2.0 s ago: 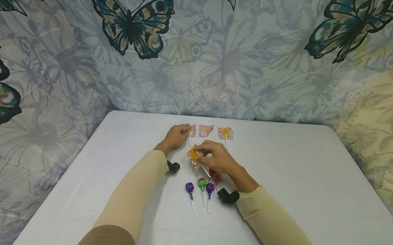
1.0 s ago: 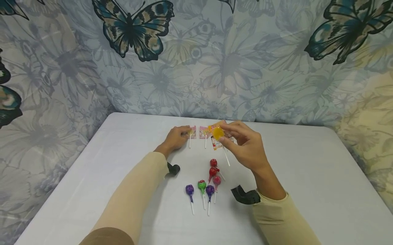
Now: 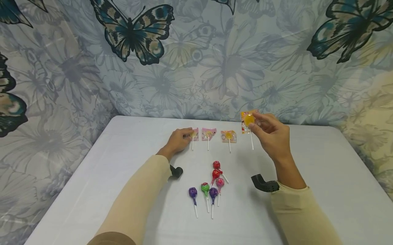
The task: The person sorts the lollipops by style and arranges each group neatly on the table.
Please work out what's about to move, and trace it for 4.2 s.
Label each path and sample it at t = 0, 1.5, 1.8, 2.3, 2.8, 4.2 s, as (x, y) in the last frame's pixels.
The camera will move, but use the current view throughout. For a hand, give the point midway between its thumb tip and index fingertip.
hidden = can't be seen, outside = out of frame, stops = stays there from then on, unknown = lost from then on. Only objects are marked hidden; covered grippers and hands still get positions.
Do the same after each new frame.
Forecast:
flat orange wrapped lollipop: (249, 122) (247, 134) (246, 135) (245, 136) (246, 136) (248, 139)
left hand: (198, 134) (198, 134) (198, 134) (198, 135) (198, 135) (191, 124)
right hand: (258, 120) (255, 130) (255, 132) (253, 134) (254, 135) (260, 129)

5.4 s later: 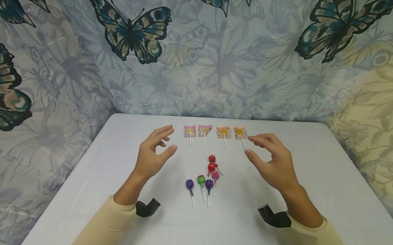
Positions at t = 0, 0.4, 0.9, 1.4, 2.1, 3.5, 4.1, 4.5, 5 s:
round purple lollipop: (190, 185) (190, 185) (190, 185) (190, 185) (190, 185) (190, 185) (188, 182) (183, 174) (177, 159)
left hand: (180, 138) (183, 153) (188, 163) (192, 169) (196, 177) (198, 184) (196, 181) (191, 172) (185, 159)
right hand: (254, 146) (250, 156) (240, 159) (231, 153) (220, 152) (218, 163) stops

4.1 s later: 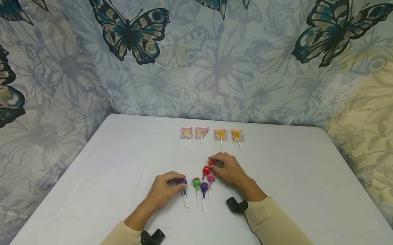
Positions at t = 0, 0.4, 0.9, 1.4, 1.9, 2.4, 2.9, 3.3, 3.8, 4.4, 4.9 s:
round purple lollipop: (183, 184) (179, 176) (173, 160) (180, 151) (184, 152) stops
round red lollipop: (212, 163) (212, 163) (212, 163) (212, 163) (212, 163) (212, 163) (213, 163) (212, 163) (215, 157) (212, 153) (203, 147)
left hand: (191, 183) (186, 174) (180, 160) (186, 149) (190, 150) stops
right hand: (214, 164) (215, 164) (216, 163) (216, 163) (216, 164) (216, 164) (216, 164) (216, 163) (219, 156) (216, 153) (207, 148)

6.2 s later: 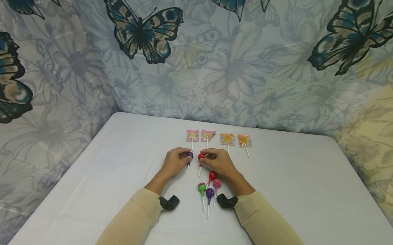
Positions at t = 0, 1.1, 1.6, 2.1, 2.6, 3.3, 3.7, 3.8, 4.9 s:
right hand: (205, 157) (205, 157) (205, 156) (209, 151) (221, 151) (229, 167) (226, 172) (225, 173) (221, 184)

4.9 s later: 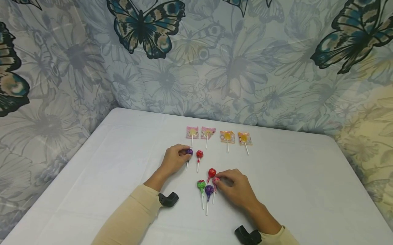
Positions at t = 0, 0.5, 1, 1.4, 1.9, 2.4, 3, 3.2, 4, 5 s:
round pink lollipop: (216, 181) (217, 182) (219, 180) (218, 180) (218, 178) (220, 165) (220, 156) (219, 154) (214, 150) (211, 155)
right hand: (220, 181) (221, 182) (223, 181) (221, 180) (222, 179) (225, 168) (225, 157) (224, 155) (218, 150) (215, 154)

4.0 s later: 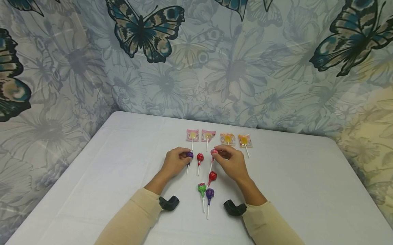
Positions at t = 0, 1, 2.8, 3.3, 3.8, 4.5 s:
right hand: (219, 152) (215, 157) (216, 158) (219, 155) (227, 151) (230, 162)

